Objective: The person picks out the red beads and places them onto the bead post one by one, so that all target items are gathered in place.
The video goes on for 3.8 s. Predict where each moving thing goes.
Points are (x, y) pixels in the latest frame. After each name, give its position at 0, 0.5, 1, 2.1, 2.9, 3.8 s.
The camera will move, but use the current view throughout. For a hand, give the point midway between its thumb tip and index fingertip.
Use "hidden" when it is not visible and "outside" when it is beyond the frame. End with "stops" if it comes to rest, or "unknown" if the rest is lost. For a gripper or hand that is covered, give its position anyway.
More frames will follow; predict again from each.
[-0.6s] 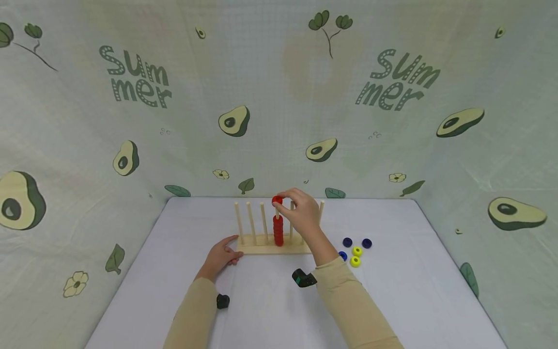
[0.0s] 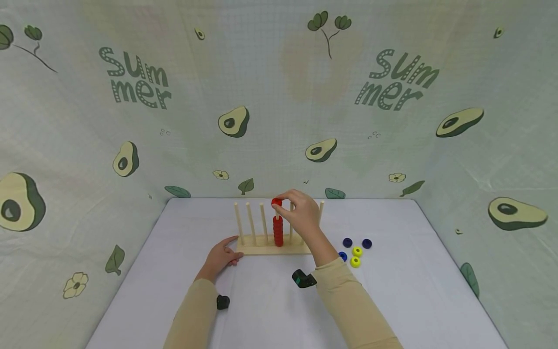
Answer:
red bead: (276, 202) (276, 203) (277, 204) (278, 215) stops
right hand: (275, 203) (275, 204) (275, 206) (276, 208) (279, 215) (294, 231)

